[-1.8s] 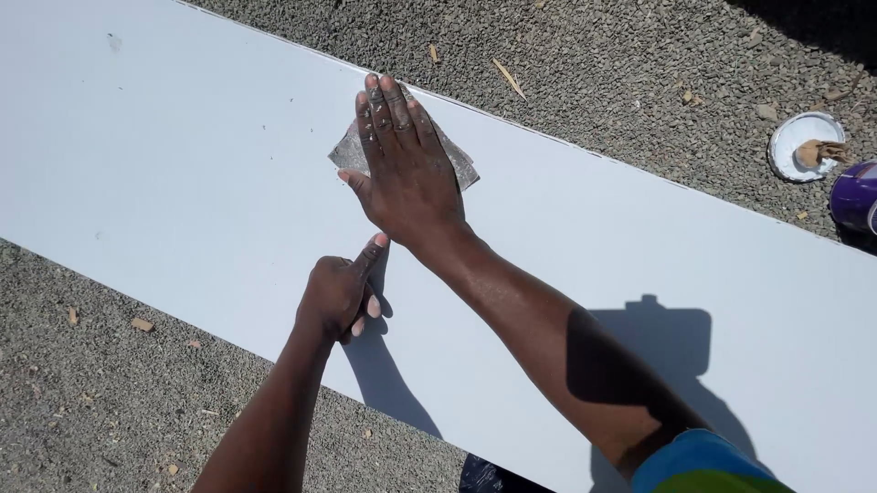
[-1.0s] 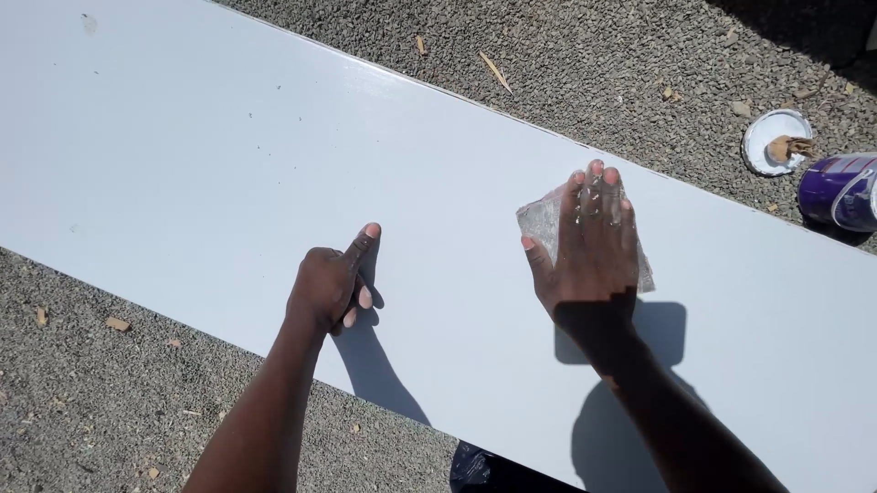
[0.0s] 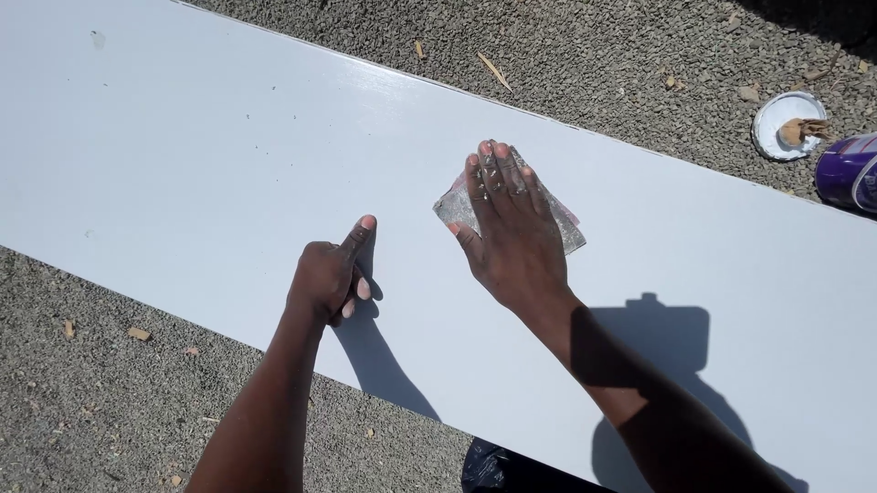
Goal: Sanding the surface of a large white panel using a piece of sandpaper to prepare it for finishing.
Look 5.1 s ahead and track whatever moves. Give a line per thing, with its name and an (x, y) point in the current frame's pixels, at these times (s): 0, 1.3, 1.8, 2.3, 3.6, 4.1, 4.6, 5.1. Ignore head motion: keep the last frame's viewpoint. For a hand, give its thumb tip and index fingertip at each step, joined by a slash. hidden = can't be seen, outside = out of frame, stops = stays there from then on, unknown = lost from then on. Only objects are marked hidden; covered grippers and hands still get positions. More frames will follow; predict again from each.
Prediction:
folded grey sandpaper: (508, 218) (577, 287) (588, 245) (603, 243) (651, 212) (374, 140) (597, 291) (184, 277)
left hand: (368, 216)/(368, 291) (369, 218)/(366, 289) (368, 217)/(362, 291) (374, 216)/(358, 295) (365, 215)/(365, 285) (336, 223)/(356, 300) (343, 228)/(351, 302) (106, 312)/(128, 306)
right hand: (452, 229)/(472, 163) (532, 294)/(529, 241) (592, 259)/(606, 220) (630, 223)/(650, 239) (593, 234)/(636, 185) (338, 174)/(338, 112) (544, 278)/(620, 246) (152, 290)/(155, 241)

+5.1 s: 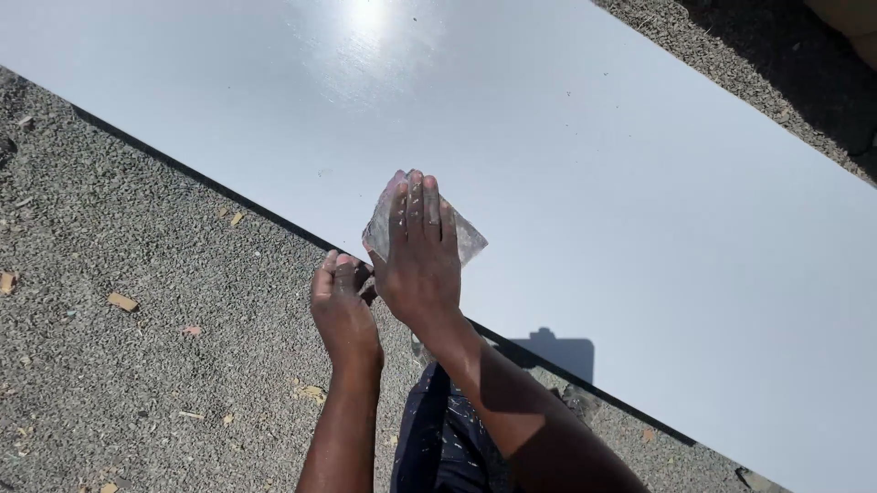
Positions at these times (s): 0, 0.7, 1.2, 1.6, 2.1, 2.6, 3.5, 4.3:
folded grey sandpaper: (422, 233) (456, 225) (435, 267) (359, 325) (396, 274) (383, 250) (361, 224) (234, 164)
left hand: (348, 257)/(334, 255) (322, 242)/(342, 245) (277, 242)/(310, 220) (336, 314)/(355, 298) (395, 269)/(401, 261) (395, 252)/(386, 244) (399, 244)/(378, 206) (309, 186)/(283, 144)
right hand: (369, 242)/(408, 187) (404, 235)/(450, 180) (393, 283)/(414, 225) (358, 279)/(383, 294) (396, 151)/(406, 134) (403, 149)/(410, 131) (411, 140)/(433, 116) (400, 139)/(422, 126)

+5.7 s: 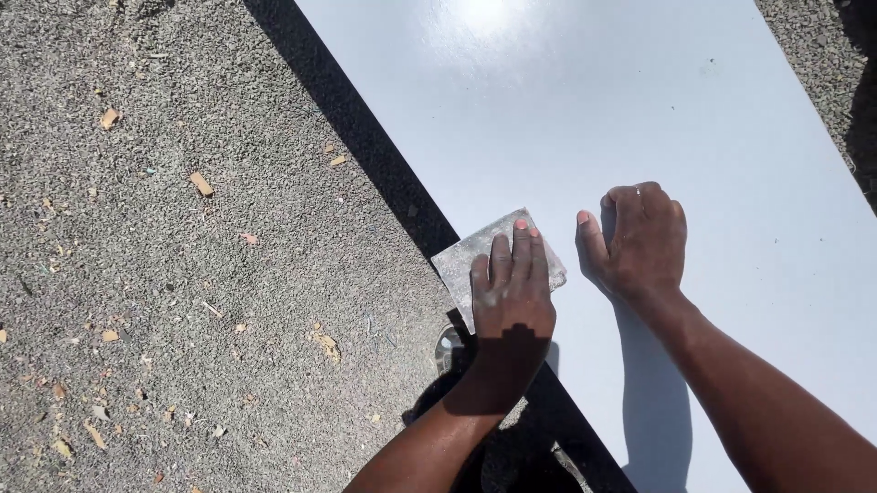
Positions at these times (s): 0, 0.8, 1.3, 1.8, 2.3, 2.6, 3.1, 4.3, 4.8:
folded grey sandpaper: (499, 270) (516, 243) (528, 271) (516, 245) (525, 269) (531, 230) (492, 220) (507, 208) (534, 260)
left hand: (530, 284)/(535, 235) (556, 262)/(530, 210) (570, 283)/(542, 232) (560, 255)/(531, 206) (564, 284)/(539, 231) (525, 222)/(515, 201) (507, 216)/(435, 207) (504, 209)/(477, 206) (525, 245)/(503, 246)

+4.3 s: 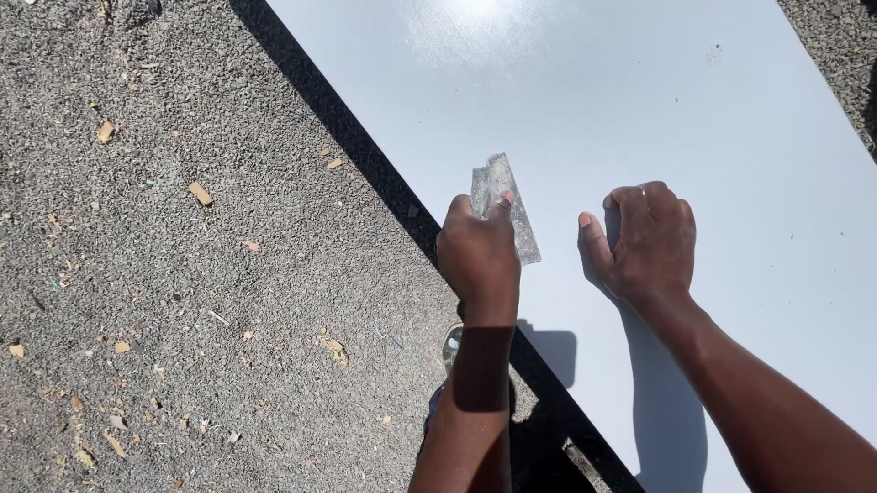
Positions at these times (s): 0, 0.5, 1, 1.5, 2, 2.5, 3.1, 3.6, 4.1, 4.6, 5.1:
folded grey sandpaper: (503, 211) (534, 264) (497, 206) (500, 209) (532, 256) (515, 243) (535, 260) (537, 213) (543, 221) (542, 195) (584, 248)
left hand: (499, 213)/(471, 211) (523, 250)/(501, 250) (504, 207)/(474, 200) (499, 203)/(473, 193) (527, 238)/(510, 236) (516, 233)/(495, 232) (421, 209)/(404, 211) (392, 114)/(383, 155) stops
right hand: (591, 220)/(612, 205) (589, 219)/(615, 205) (587, 220)/(615, 208) (589, 218)/(618, 204) (588, 218)/(616, 206) (590, 217)/(613, 207) (559, 224)/(563, 200) (485, 246)/(505, 178) (493, 256)/(497, 193) (560, 175)/(588, 173) (581, 294)/(546, 237)

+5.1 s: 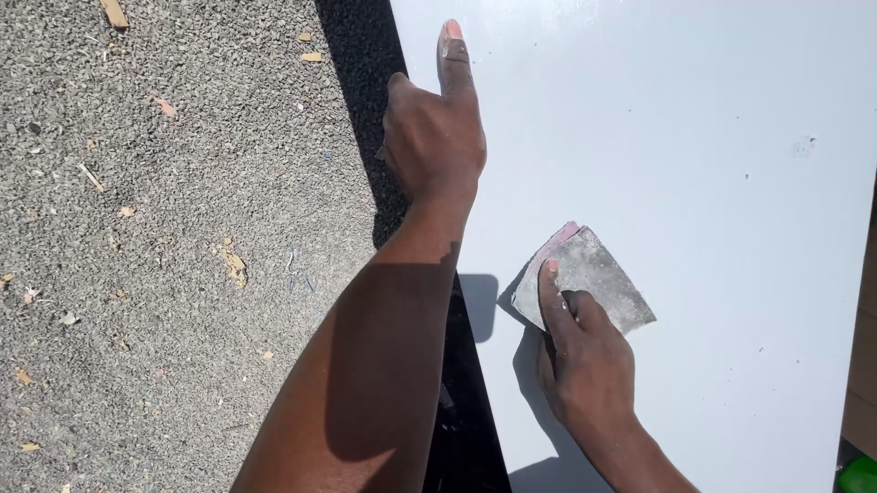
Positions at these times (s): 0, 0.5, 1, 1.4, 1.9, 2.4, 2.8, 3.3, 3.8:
folded grey sandpaper: (582, 288) (558, 279) (569, 304) (609, 82) (779, 346) outside (766, 383) (729, 312) (797, 143)
left hand: (452, 33)/(398, 79) (454, 38)/(391, 77) (456, 32)/(401, 84) (447, 33)/(388, 75) (506, 60)/outside (676, 97)/outside outside outside outside
right hand: (555, 331)/(549, 260) (537, 307)/(523, 241) (514, 361)/(545, 302) (551, 70)/(607, 0) (770, 306)/(832, 319) (777, 486)/outside (776, 344)/(826, 376) (674, 262)/(755, 251) (740, 108)/(838, 74)

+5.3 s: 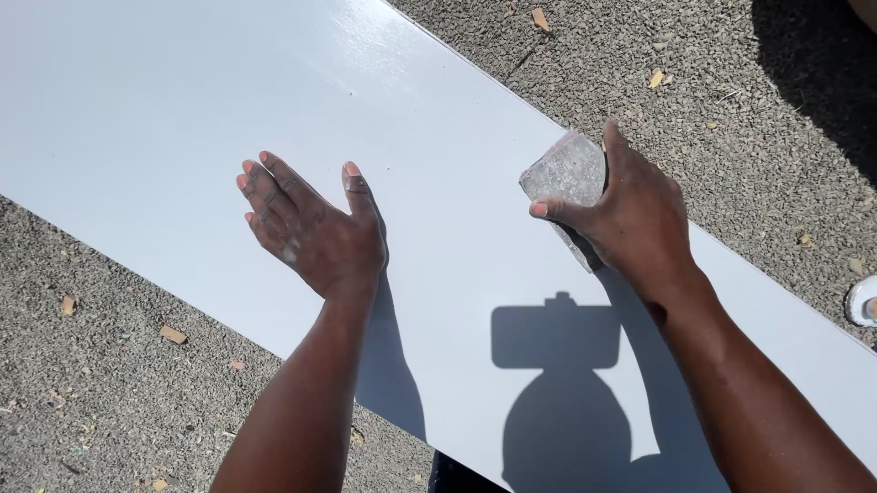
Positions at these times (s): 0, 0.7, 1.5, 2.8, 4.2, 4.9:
folded grey sandpaper: (573, 194) (527, 138) (474, 141) (561, 211) (615, 198) (566, 192)
right hand: (524, 196)/(605, 111) (457, 146)/(537, 47) (411, 161)/(439, 89) (562, 242)/(566, 189) (578, 232)/(571, 177) (508, 212)/(516, 175)

